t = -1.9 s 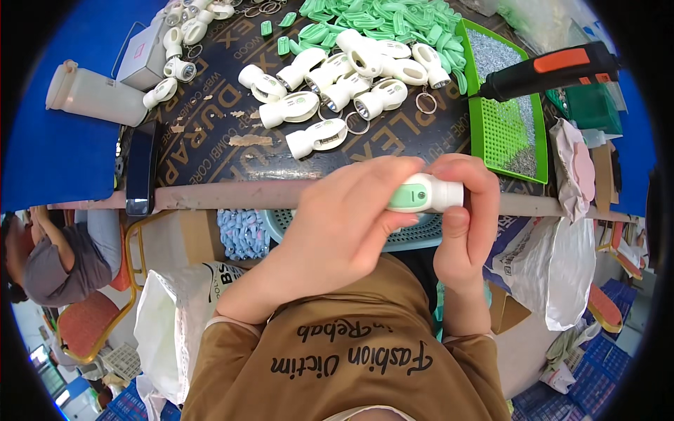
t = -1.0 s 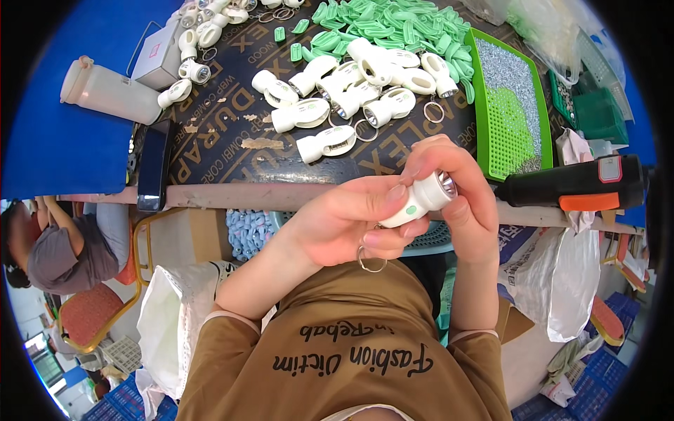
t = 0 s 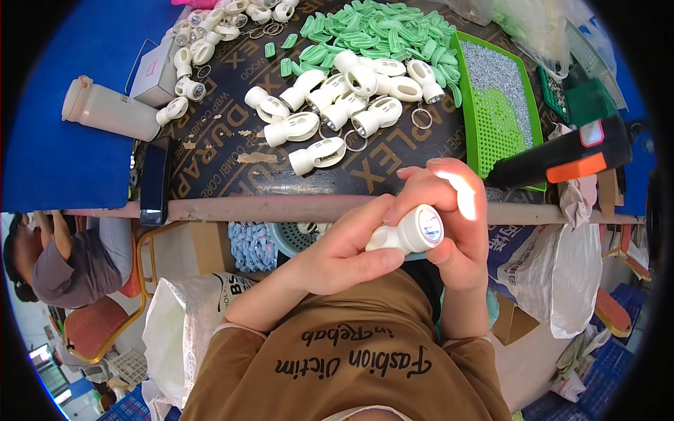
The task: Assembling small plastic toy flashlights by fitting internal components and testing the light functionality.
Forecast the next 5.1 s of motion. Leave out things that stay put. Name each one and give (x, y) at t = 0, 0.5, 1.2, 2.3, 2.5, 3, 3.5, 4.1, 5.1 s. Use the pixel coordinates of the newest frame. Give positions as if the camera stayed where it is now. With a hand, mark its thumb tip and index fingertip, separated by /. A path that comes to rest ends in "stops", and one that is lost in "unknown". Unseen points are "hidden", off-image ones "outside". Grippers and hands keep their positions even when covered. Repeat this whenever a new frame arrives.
white toy flashlight: (406, 233) (401, 236) (399, 232) (363, 236) (361, 232) (359, 230) (349, 217) (352, 225) (368, 249)
left hand: (398, 254)/(413, 220) (391, 256)/(415, 217) (382, 252)/(414, 211) (365, 260)/(372, 223) (360, 254)/(370, 216) (358, 254)/(362, 207) (344, 244)/(365, 203) (343, 253)/(367, 209) (366, 269)/(383, 230)
right hand: (443, 250)/(430, 154) (436, 269)/(419, 161) (419, 271)/(418, 165) (410, 212)/(408, 176) (408, 210)/(405, 175) (411, 211)/(416, 171) outside unknown

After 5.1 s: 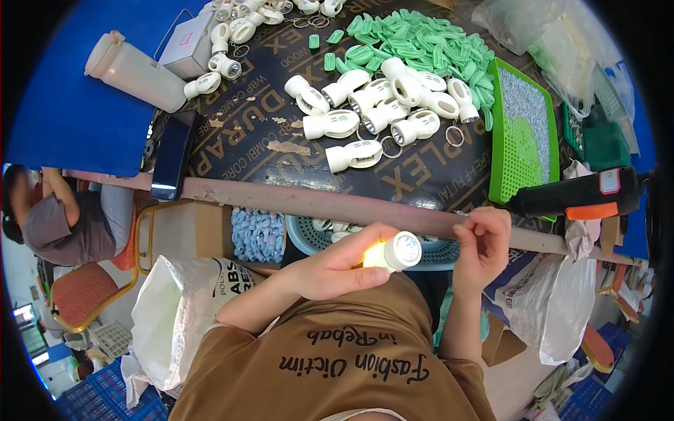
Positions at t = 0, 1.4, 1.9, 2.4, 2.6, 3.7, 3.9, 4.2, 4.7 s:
white toy flashlight: (354, 156) (357, 158) (402, 191) (414, 203) stops
left hand: (389, 273)/(407, 238) (352, 225)/(337, 199) (401, 213)/(405, 176) (406, 224)/(413, 190) (403, 221)/(414, 189) stops
right hand: (456, 225)/(470, 217) (354, 178)/(351, 143) (439, 84)/(441, 79) (438, 59)/(440, 49) (438, 53)/(439, 48) (427, 204)/(417, 192) (428, 206)/(411, 194) (433, 204)/(411, 192) (434, 208)/(413, 195)

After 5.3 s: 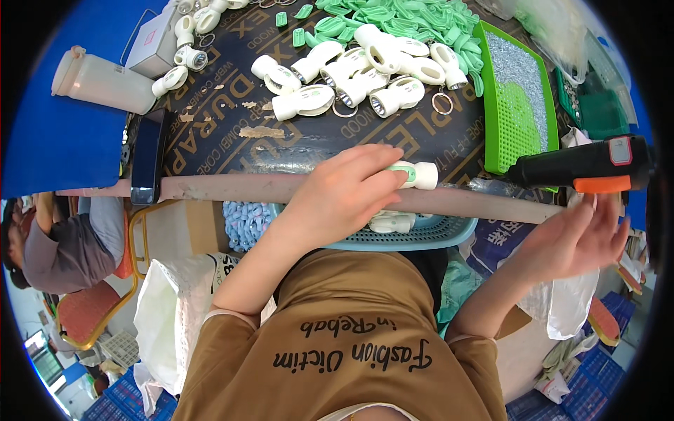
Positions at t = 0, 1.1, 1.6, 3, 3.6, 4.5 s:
black and orange electric screwdriver: (579, 166) (610, 167) (603, 159) (540, 157) (532, 152) (520, 177)
left hand: (394, 199)/(397, 178) (386, 194)/(388, 181) (385, 192)/(389, 182) (390, 194)/(398, 182) (392, 193)/(401, 181) (388, 186)/(400, 180)
right hand: (583, 200)/(617, 206) (628, 170)/(609, 134) (615, 147)/(598, 127) unknown

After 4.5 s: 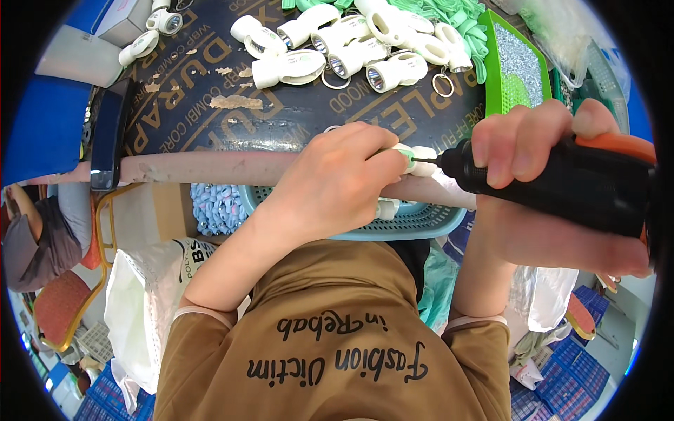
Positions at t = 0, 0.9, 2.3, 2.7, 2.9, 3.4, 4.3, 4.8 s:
white toy flashlight: (412, 161) (422, 192) (404, 184) (401, 186) (400, 188) (396, 213) hidden hidden
white toy flashlight: (397, 72) (397, 72) (397, 72) (397, 72) (397, 72) (397, 72) (400, 80) (369, 125)
black and orange electric screwdriver: (554, 179) (580, 134) stops
left hand: (381, 170)/(397, 165) (384, 186)/(407, 141) (402, 203)/(410, 174) (404, 206)/(406, 180) (401, 206)/(406, 180) (385, 239)/(409, 195) (348, 224)/(360, 200) (360, 155)/(363, 115)
right hand: (623, 267)/(578, 104) (467, 231)/(448, 151) (455, 199)/(439, 115) unknown

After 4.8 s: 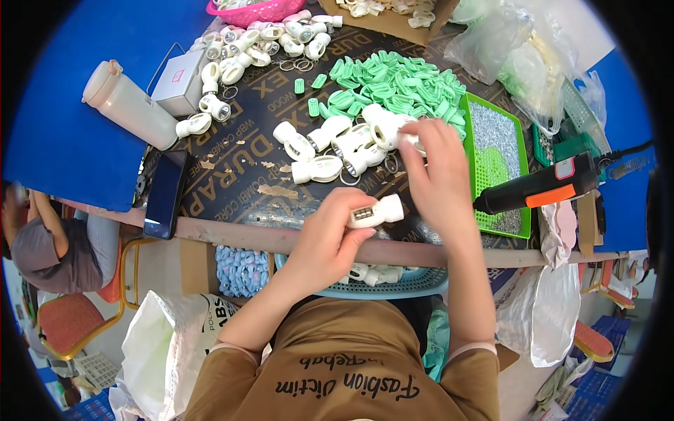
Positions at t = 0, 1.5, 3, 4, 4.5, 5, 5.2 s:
white toy flashlight: (374, 213) (391, 236) (387, 235) (396, 235) stops
green battery cover: hidden (415, 229) (383, 234) stops
black and orange electric screwdriver: (539, 185) (539, 185) (539, 185) (557, 196) (582, 201) (570, 206) (570, 207)
left hand: (368, 233)/(370, 205) (384, 252)/(392, 225) (380, 251)/(390, 223) (382, 255)/(385, 241) (382, 251)/(385, 239) (379, 249)/(383, 238) unknown
right hand: (410, 143)/(410, 131) (425, 240)/(421, 228) (401, 252)/(394, 235) (555, 222)/(555, 160) (573, 188)/(582, 166) (570, 186)/(567, 178) (570, 187)/(566, 179)

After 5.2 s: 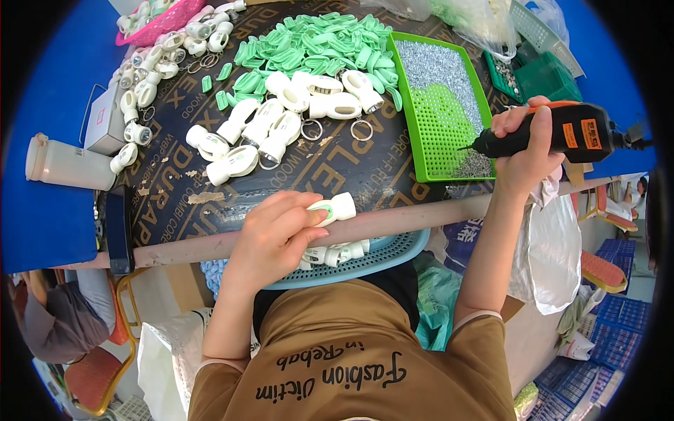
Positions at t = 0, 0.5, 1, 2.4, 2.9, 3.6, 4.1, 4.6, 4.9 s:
white toy flashlight: (331, 209) (332, 209) (333, 209) (339, 209) (338, 209) (325, 211) (338, 233) (339, 239) (341, 242)
green battery cover: (323, 212) (323, 211) (325, 212) (329, 208) (330, 206) (309, 216) hidden hidden hidden
black and orange electric screwdriver: (546, 132) (543, 132) (558, 138) (386, 197) (395, 212) (474, 90) (474, 96) stops
right hand: (540, 107)/(533, 99) (542, 108)/(533, 103) (629, 196)/(570, 85) (570, 294)/(384, 89) (561, 280)/(385, 103) (507, 103)/(531, 93) (354, 256)/(348, 205) (355, 257)/(350, 209) (357, 259)/(354, 211)

